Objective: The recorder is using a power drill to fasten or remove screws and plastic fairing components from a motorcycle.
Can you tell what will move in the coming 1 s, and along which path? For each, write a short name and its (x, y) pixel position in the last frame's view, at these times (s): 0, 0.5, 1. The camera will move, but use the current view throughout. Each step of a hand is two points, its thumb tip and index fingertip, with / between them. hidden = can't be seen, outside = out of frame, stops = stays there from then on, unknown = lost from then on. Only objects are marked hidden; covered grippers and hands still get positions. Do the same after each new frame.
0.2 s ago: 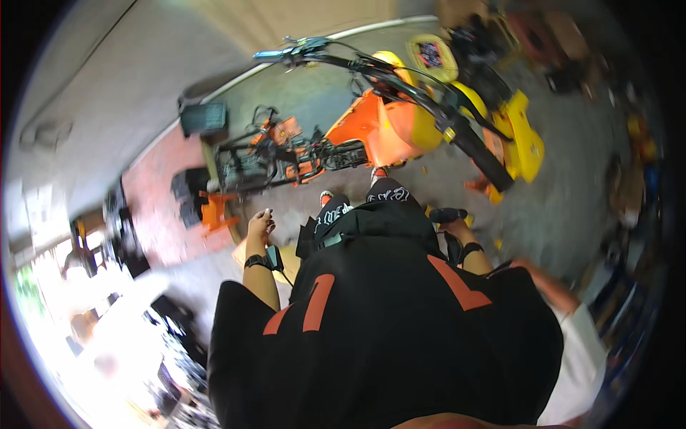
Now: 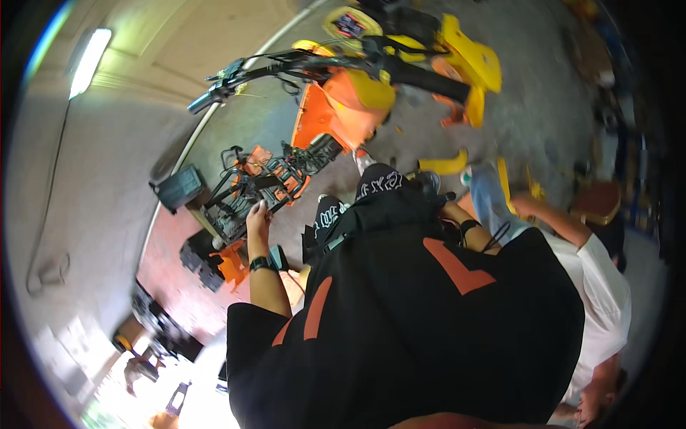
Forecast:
dark cordless power drill: (444, 199) (401, 259) (373, 284)
left hand: (265, 201)/(269, 201) (381, 171)/(378, 173) (419, 186)/(415, 188)
right hand: (432, 211)/(432, 207) (391, 268)/(391, 269) (361, 286)/(362, 284)

